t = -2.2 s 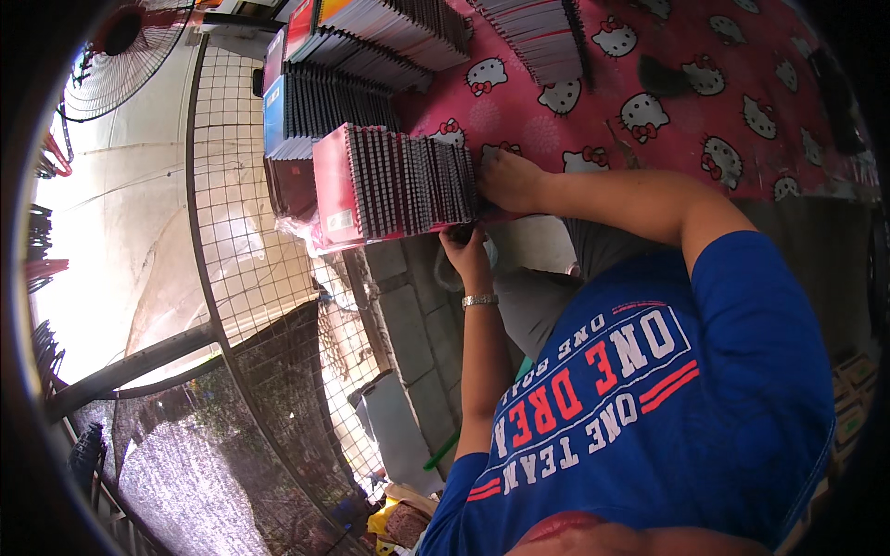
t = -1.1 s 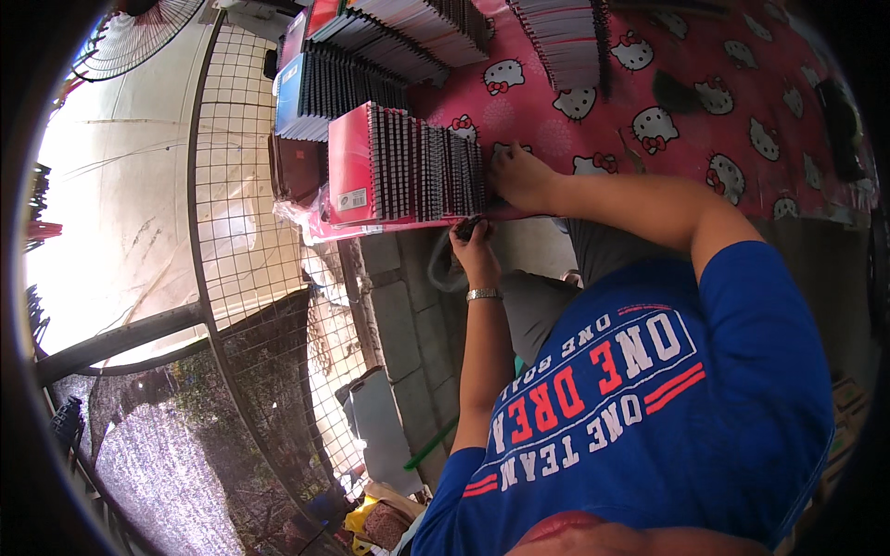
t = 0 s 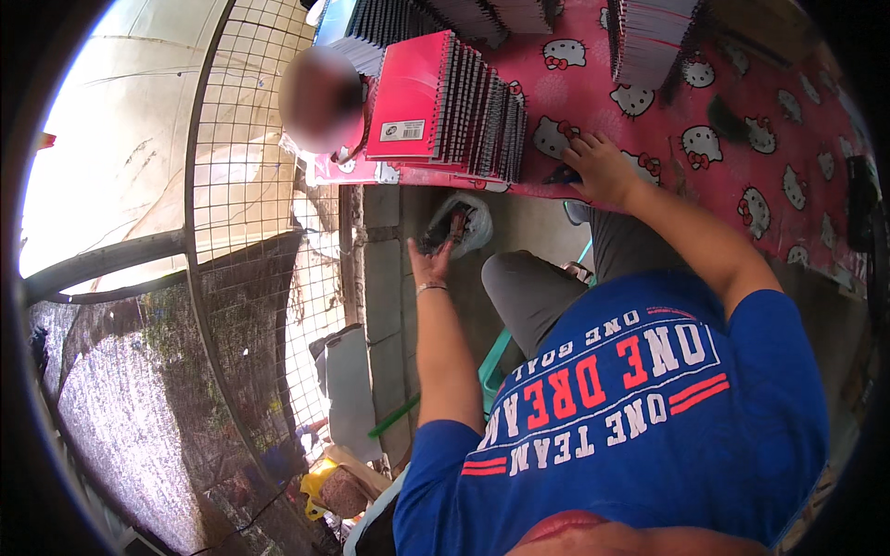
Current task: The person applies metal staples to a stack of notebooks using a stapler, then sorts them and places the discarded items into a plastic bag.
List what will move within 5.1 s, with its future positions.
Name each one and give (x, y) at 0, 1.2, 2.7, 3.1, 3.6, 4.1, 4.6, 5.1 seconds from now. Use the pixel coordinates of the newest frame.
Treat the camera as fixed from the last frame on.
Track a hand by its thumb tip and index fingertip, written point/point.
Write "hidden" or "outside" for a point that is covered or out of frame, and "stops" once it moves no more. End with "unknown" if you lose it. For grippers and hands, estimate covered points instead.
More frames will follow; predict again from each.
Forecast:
blue-handled cutting pliers: (563, 175) (471, 172) (471, 176) (479, 173) (483, 165) (491, 160) (485, 181) (492, 178)
left hand: (400, 246)/(419, 246) (434, 121)/(431, 81) (428, 149)/(434, 90) (429, 148)/(435, 78) (432, 148)/(439, 73) (436, 149)/(437, 71) (435, 149)/(438, 81) (443, 155)/(450, 62)
right hand: (565, 185)/(558, 159) (476, 194)/(460, 144) (473, 199)/(466, 186) (483, 196)/(471, 154) (481, 179)/(474, 149) (481, 177)/(479, 152) (477, 192)/(482, 172) (493, 200)/(484, 163)

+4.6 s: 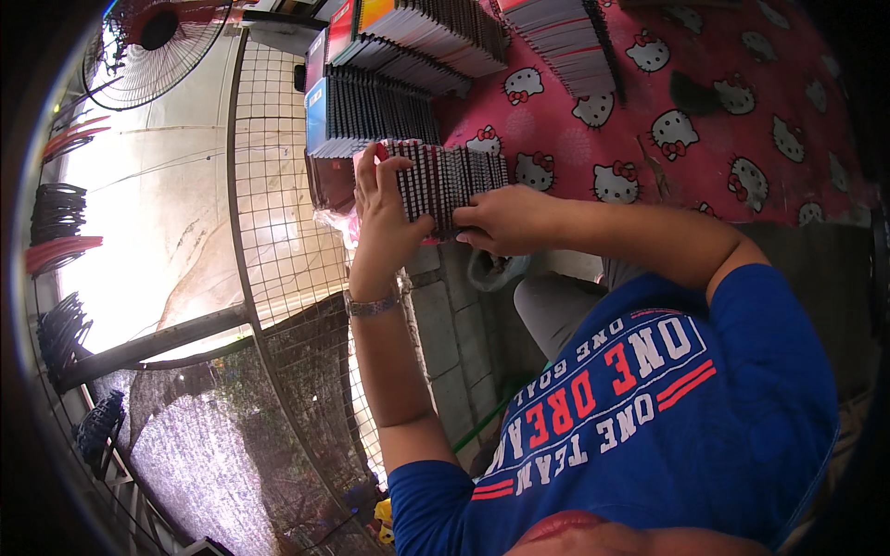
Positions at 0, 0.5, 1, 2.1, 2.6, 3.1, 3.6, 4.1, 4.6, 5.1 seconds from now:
blue-handled cutting pliers: (469, 231) (476, 227) (483, 224) (492, 221) (492, 216) (496, 212) (497, 215) (501, 220) stops
left hand: (423, 215)/(407, 161) (433, 216)/(411, 144) stops
right hand: (463, 242)/(466, 224) (479, 245)/(467, 215) (481, 236)/(473, 212) (491, 243)/(488, 227) (492, 231)/(486, 208) (501, 225)/(486, 201) (503, 227)/(495, 205) (510, 236)/(494, 209) (509, 229)/(497, 206) (505, 230)/(506, 217)

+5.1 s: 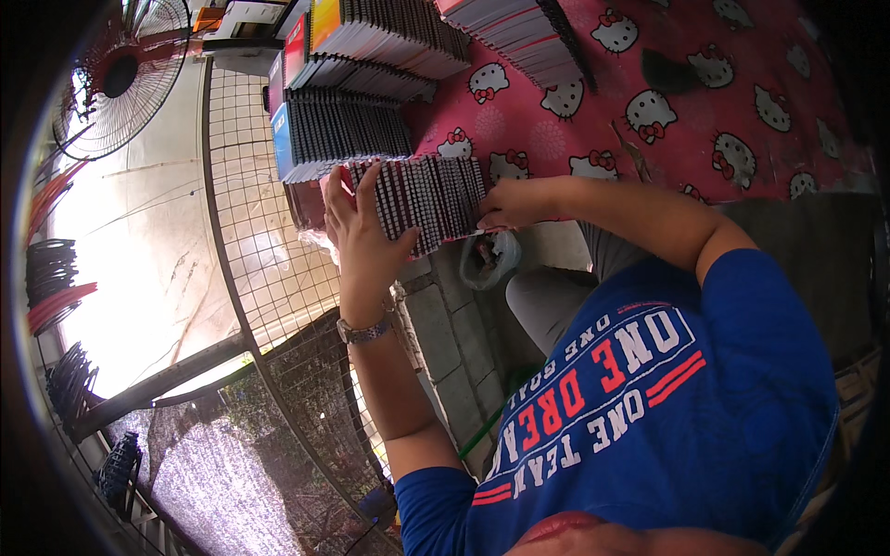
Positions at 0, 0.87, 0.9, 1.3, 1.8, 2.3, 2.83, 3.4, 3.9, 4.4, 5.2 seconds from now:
blue-handled cutting pliers: (485, 222) (493, 218) (493, 217) (496, 214) (495, 210) (495, 210) (492, 211) (499, 208) stops
right hand: (485, 234)/(485, 220) (502, 231)/(488, 208) (502, 231)/(488, 209) (501, 231)/(485, 212) (498, 223)/(485, 204) (500, 223)/(483, 205) (498, 225)/(491, 207) (511, 222)/(488, 203) (516, 227)/(495, 202) (510, 226)/(502, 207) (508, 225)/(501, 201)

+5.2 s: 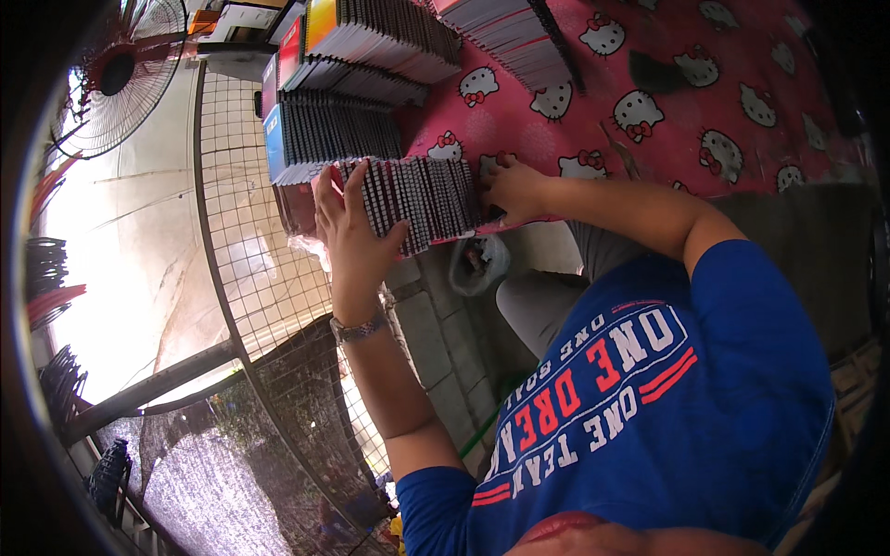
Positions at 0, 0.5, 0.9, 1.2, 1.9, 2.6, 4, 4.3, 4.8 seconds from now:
stack of red spiral notebooks: (395, 204) (395, 204) (389, 207) (401, 214) (408, 191) (405, 182) stops
blue-handled cutting pliers: (492, 213) (503, 182) (511, 157) (511, 157) (485, 169) (457, 183) (456, 186) (452, 202) (456, 207)
left hand: (398, 225)/(365, 161) (381, 216)/(332, 167) (395, 220)/(411, 199) (431, 239)/(443, 217) (403, 244)/(432, 219) (402, 264)/(407, 248) (414, 245)/(418, 245) (440, 238)/(431, 236) (436, 246)/(435, 244)
right hand: (500, 227)/(493, 204) (494, 227)/(494, 204) (466, 188)/(465, 171) (442, 180)/(434, 175) (567, 183)/(544, 156) (480, 168)/(449, 161) (456, 164)/(451, 157) (472, 173)/(466, 168) (478, 180)/(470, 175)

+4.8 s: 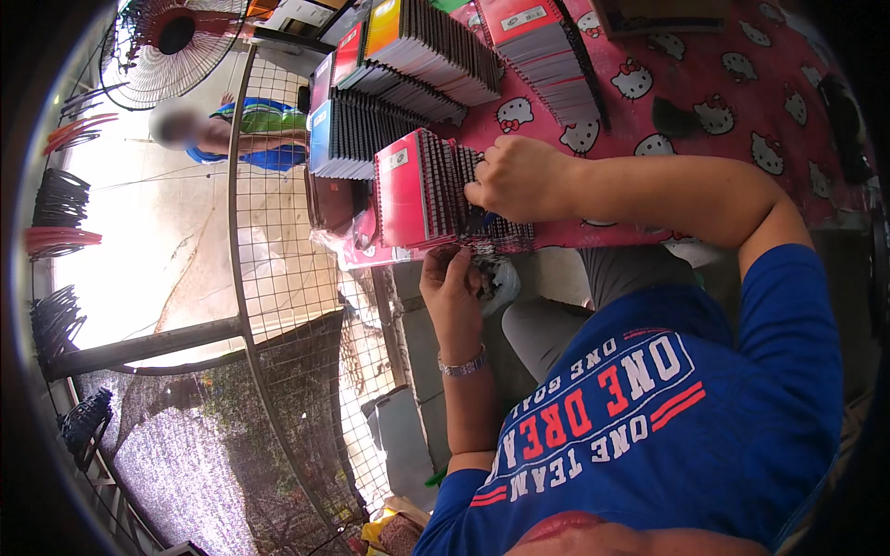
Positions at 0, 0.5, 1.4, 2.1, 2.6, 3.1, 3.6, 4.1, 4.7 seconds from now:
blue-handled cutting pliers: (481, 221) (483, 222) (703, 173) (523, 273) (486, 226) (492, 218) (491, 226) stops
bunch of black spiral offcuts: (449, 260) (454, 259) (443, 270) (512, 291) (455, 268) (466, 264) (461, 266) (459, 271) (456, 263)
left hand: (460, 252)/(459, 250) (473, 250)/(466, 247) (427, 252)/(435, 256) (496, 270)/(522, 265) (461, 249)/(459, 251) (479, 247)/(471, 247) (478, 246)/(472, 244) (475, 250)/(470, 249) (466, 248)/(466, 251)
right hand: (506, 198)/(499, 192) (501, 199)/(499, 192) (692, 178)/(694, 156) (539, 261)/(523, 241) (494, 203)/(483, 196) (500, 196)/(490, 189) (513, 210)/(494, 197) (499, 197)/(490, 191) (499, 200)/(494, 194)

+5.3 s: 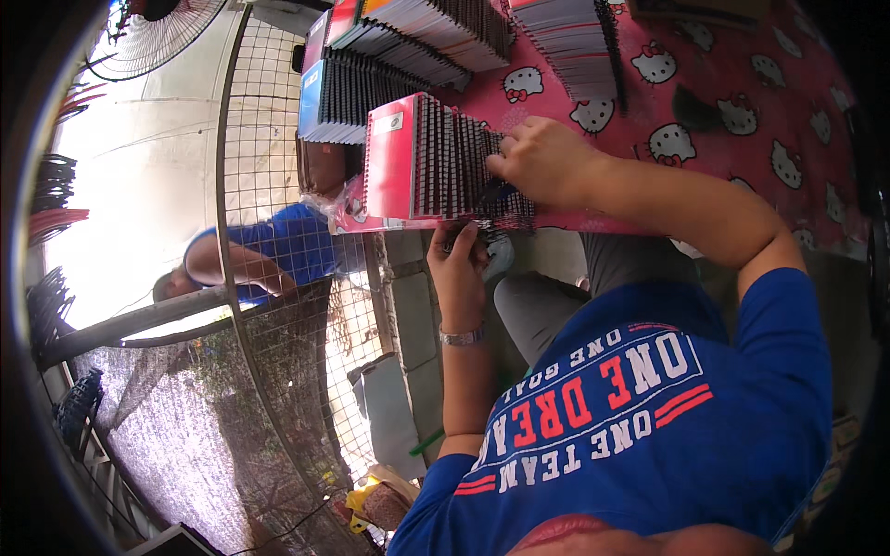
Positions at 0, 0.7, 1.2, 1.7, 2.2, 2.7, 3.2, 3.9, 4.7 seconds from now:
blue-handled cutting pliers: (494, 195) (495, 202) (503, 203) (511, 205) (514, 198) (517, 198) (516, 205) (524, 195) (522, 195)
bunch of black spiral offcuts: (453, 236) (466, 235) (472, 234) (476, 234) (478, 235) stops
left hand: (474, 224)/(467, 222) (481, 224)/(476, 226) (493, 225)/(488, 229) (498, 226)/(487, 228) (497, 227)/(489, 227) (494, 225)/(486, 224) (500, 226)/(487, 225) (493, 227)/(483, 228) (507, 227)/(492, 225)
right hand: (518, 172)/(513, 165) (512, 175)/(507, 167) (525, 181)/(520, 174) (530, 182)/(520, 174) (530, 179)/(516, 168) (525, 180)/(518, 172) (529, 186)/(523, 178) (531, 180)/(528, 173) (537, 183)/(537, 179)

